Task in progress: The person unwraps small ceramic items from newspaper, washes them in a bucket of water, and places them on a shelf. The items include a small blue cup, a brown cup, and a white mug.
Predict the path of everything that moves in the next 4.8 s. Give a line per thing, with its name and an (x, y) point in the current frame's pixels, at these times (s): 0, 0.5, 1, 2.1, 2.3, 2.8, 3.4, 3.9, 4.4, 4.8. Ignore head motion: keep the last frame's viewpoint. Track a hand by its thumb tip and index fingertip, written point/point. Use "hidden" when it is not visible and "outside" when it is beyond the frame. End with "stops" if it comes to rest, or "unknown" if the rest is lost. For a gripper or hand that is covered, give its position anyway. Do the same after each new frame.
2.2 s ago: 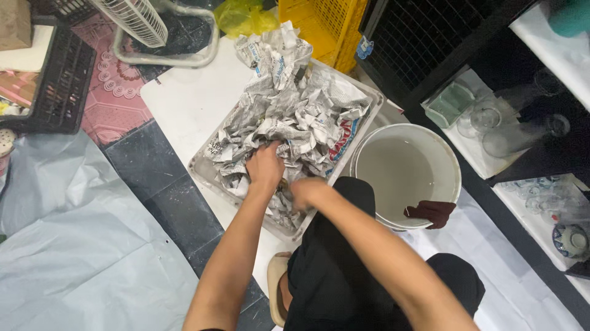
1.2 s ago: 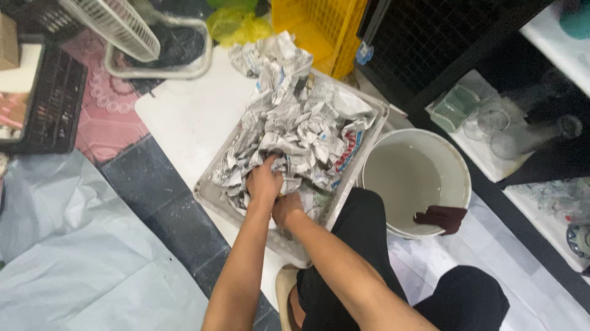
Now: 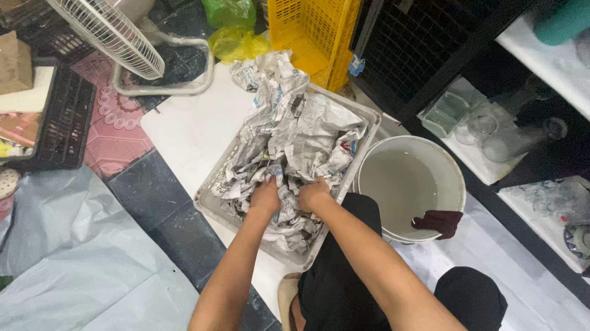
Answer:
newspaper wrapper with blue print: hidden hidden hidden hidden (282, 180) (295, 182) (311, 174) (301, 192) (292, 198) (283, 202)
left hand: (275, 196)/(272, 179) (270, 193)/(262, 177) (257, 172)/(248, 173) (286, 198)/(260, 173) (291, 202)/(265, 173) (297, 207)/(270, 172) (285, 206)/(274, 198) (266, 217)/(261, 188) (300, 218)/(291, 210) (293, 213)/(284, 208)
right hand: (305, 201)/(304, 193) (308, 192)/(306, 187) (304, 196)/(305, 189) (305, 180)/(305, 173) (283, 189)/(290, 164) (300, 191)/(302, 164) (315, 175)/(318, 153) (305, 193)/(309, 170) (285, 183)/(297, 181) (295, 179)/(301, 176)

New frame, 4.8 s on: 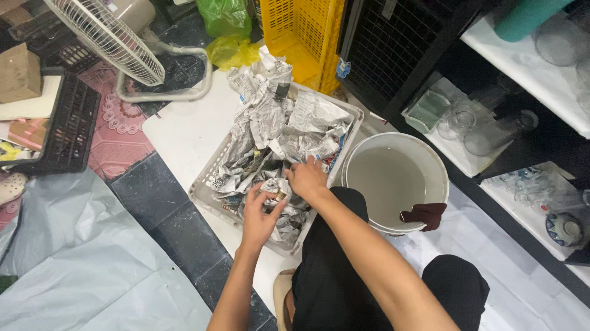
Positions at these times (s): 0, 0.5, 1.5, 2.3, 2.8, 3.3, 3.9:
newspaper wrapper with blue print: (275, 192) (297, 181) (409, 253) (404, 254) (410, 255) (407, 253) (402, 254)
left hand: (284, 203)/(276, 198) (310, 194)/(285, 169) (393, 235)/(411, 242) (393, 242)/(397, 234) (395, 240)/(402, 235) (392, 237)/(401, 234) (394, 234)/(401, 236)
right hand: (288, 173)/(294, 171) (299, 184)/(298, 167) (400, 273)/(417, 257) (408, 261)/(412, 253) (413, 260)/(416, 258) (426, 263)/(421, 262) (431, 276)/(436, 261)

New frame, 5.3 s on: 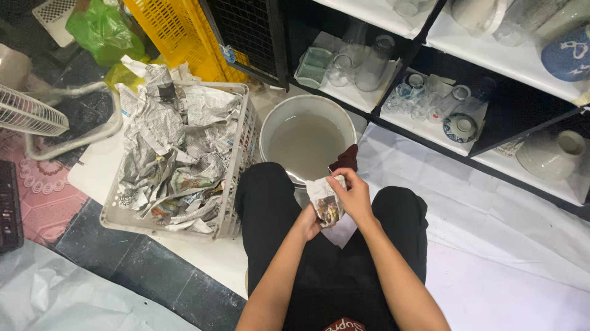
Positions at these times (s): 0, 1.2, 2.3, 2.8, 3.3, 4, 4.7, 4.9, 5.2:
newspaper wrapper with blue print: (326, 200) (329, 199) (329, 184) (326, 187) (327, 188) (336, 183) (347, 176) (333, 177) (316, 154)
left hand: (321, 195)/(333, 200) (320, 194)/(334, 204) (309, 188)/(325, 193) (313, 190)/(329, 195) (310, 187)/(332, 190) (337, 203)/(323, 190) (312, 189)/(316, 183) (303, 187)/(311, 185) (288, 180)/(291, 174)
right hand: (329, 180)/(332, 175) (328, 199)/(328, 195) (354, 185)/(351, 184) (351, 184)/(340, 180) (320, 219)/(321, 200) (334, 204)/(331, 191) (344, 200)/(340, 185) (343, 200)/(340, 184) (347, 197)/(341, 176)

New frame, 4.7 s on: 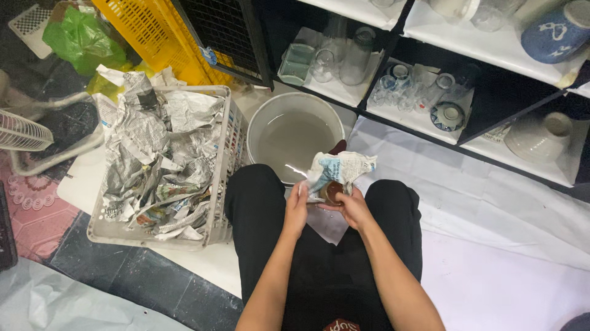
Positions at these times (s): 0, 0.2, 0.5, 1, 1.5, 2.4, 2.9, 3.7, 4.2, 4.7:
small brown ceramic cup: (333, 192) (330, 194) (334, 186) (326, 164) (307, 152) (302, 151) (301, 152) (305, 165) (298, 164) (299, 151)
newspaper wrapper with blue print: (338, 172) (324, 173) (305, 151) (165, 162) (159, 165) stops
left hand: (304, 187)/(308, 180) (295, 185)/(303, 182) (279, 178)/(281, 172) (148, 199)/(138, 179) (188, 200)/(184, 195) (294, 160)/(292, 147) (302, 165)/(298, 177) (304, 165)/(299, 172) (305, 167)/(299, 171) (302, 154)/(278, 136)
right hand: (336, 195)/(332, 181) (335, 196)/(332, 180) (339, 193)/(332, 172) (330, 168)/(321, 154) (311, 144)/(311, 139) (310, 144)/(310, 140) (304, 144)/(307, 144) (307, 166)/(310, 156) (300, 161)/(304, 156) (305, 149)/(305, 148)

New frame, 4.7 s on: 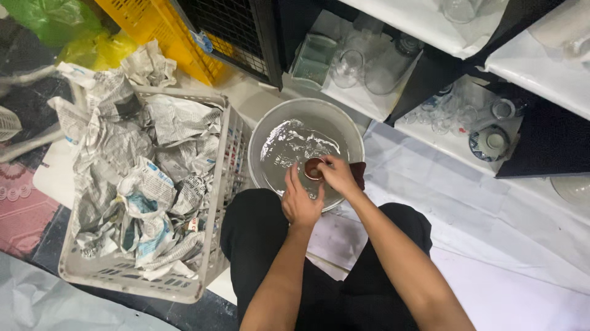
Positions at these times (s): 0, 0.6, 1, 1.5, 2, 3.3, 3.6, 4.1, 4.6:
small brown ceramic cup: (314, 168) (314, 183) (318, 182) (323, 170) (320, 172) stops
left hand: (322, 185)/(294, 163) (323, 193)/(303, 172) (324, 191)/(306, 171) (328, 188)/(303, 169) (321, 188)/(307, 174) (323, 188)/(309, 179) (321, 190)/(308, 179) (321, 191)/(309, 180) (324, 192)/(306, 176)
right hand: (321, 168)/(320, 164) (321, 191)/(320, 180) (314, 199)/(315, 188) (333, 166)/(324, 171) (317, 178)/(319, 164) (318, 170)/(318, 167) (319, 175)/(317, 170) (317, 172)/(318, 167) (312, 177)/(315, 170)

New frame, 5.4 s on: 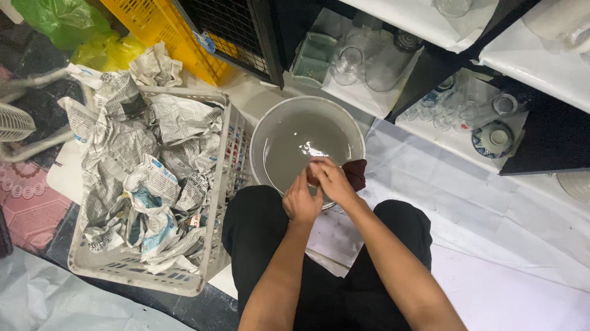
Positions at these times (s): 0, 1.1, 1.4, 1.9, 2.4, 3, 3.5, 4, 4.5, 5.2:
left hand: (320, 187)/(304, 169) (321, 188)/(301, 168) (323, 184)/(301, 164) (320, 189)/(303, 165) (324, 191)/(305, 167) (319, 186)/(299, 165) (313, 186)/(310, 190) (313, 184)/(308, 183) (314, 175)/(312, 166) (306, 177)/(304, 168)
right hand: (311, 166)/(316, 174) (306, 168)/(308, 165) (317, 158)/(307, 162) (315, 172)/(314, 169) (316, 174)/(317, 171) (310, 173)/(310, 158) (314, 175)/(314, 172) (311, 167)/(308, 152) (321, 180)/(318, 163) (318, 175)/(321, 163)

